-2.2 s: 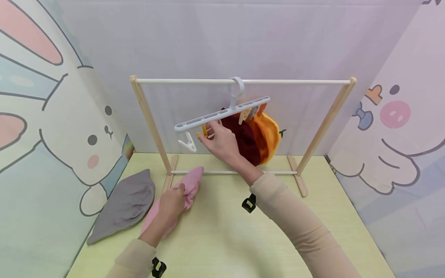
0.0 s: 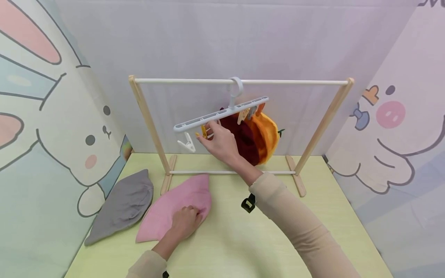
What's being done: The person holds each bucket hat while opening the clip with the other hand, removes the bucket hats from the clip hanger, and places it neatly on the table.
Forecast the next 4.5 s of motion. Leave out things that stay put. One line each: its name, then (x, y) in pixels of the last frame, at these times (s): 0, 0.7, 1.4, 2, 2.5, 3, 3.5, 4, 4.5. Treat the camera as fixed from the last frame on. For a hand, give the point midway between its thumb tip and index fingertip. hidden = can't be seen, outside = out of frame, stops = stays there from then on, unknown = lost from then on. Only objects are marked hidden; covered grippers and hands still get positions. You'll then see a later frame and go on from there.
left hand: (198, 218) (197, 219) (197, 219) (197, 219) (197, 219) (197, 219) (197, 219) (198, 218) (200, 209)
right hand: (200, 134) (198, 133) (196, 129) (193, 126) (191, 124) (191, 124) (197, 126) (204, 129) (216, 130)

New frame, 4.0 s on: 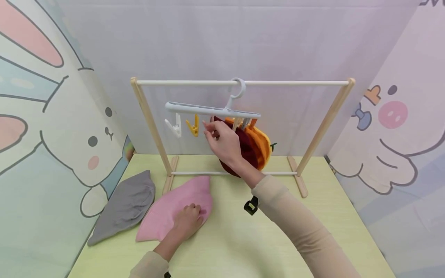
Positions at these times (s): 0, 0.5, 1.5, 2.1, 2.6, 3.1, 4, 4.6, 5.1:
dark red bucket hat: (237, 147) (237, 147) (237, 147) (237, 147) (237, 147) (233, 149) (236, 152) (234, 155) (235, 158)
left hand: (199, 219) (201, 210) (210, 186) (212, 173) (213, 166) (221, 159) (231, 153) (235, 144) (240, 137)
right hand: (205, 130) (216, 131) (234, 133) (243, 138) (246, 142) (246, 147) (249, 149) (245, 151) (244, 156)

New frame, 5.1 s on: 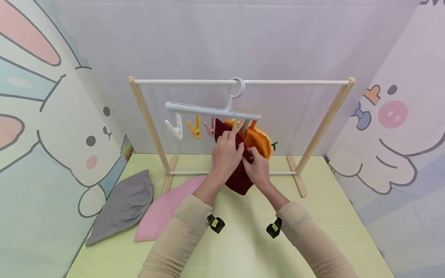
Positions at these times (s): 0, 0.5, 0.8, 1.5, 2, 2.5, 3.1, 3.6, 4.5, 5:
dark red bucket hat: (237, 160) (236, 163) (236, 164) (232, 164) (230, 167) (229, 168) (229, 168) (227, 171) (227, 174) (227, 183)
light blue clip hanger: (218, 112) (217, 112) (215, 112) (212, 112) (206, 110) stops
left hand: (240, 137) (239, 131) (238, 129) (235, 127) (229, 125) (229, 125) (228, 125) stops
right hand: (244, 155) (242, 160) (240, 162) (235, 167) (231, 168) stops

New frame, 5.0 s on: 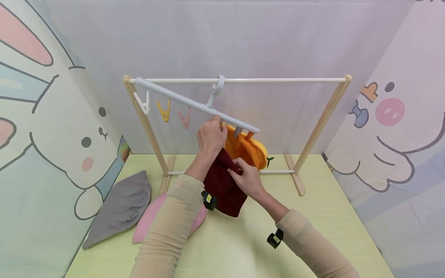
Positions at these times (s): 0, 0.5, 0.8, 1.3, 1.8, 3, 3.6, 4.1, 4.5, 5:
dark red bucket hat: (224, 183) (226, 190) (227, 192) (230, 197) (229, 204) (234, 210) stops
right hand: (229, 169) (231, 174) (232, 176) (235, 180) (234, 186) (242, 191) (246, 192) (246, 193) (246, 194) (248, 197)

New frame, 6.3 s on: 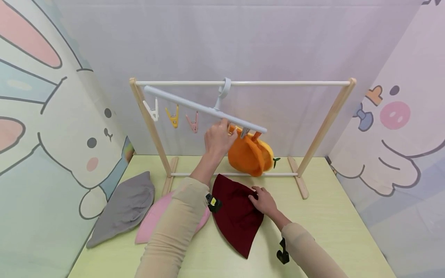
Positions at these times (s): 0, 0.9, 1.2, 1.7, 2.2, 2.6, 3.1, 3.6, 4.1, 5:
orange bucket hat: (248, 154) (248, 154) (248, 154) (248, 154) (248, 154) (247, 155) (247, 155) (247, 155) (248, 156) (260, 162)
right hand: (252, 194) (257, 180) (260, 174) (262, 167) (262, 160) (260, 156) (258, 153) (257, 152) (263, 152) (275, 149)

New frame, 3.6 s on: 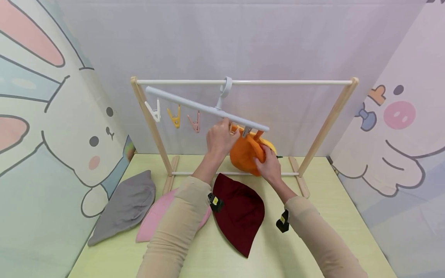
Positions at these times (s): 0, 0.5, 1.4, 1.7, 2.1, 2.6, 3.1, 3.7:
orange bucket hat: (248, 154) (249, 155) (261, 161) (264, 162) (264, 165) (264, 169) (264, 173) (264, 175)
right hand: (258, 152) (264, 152) (276, 149) (278, 150) (276, 152) (273, 155) (271, 157) (272, 159)

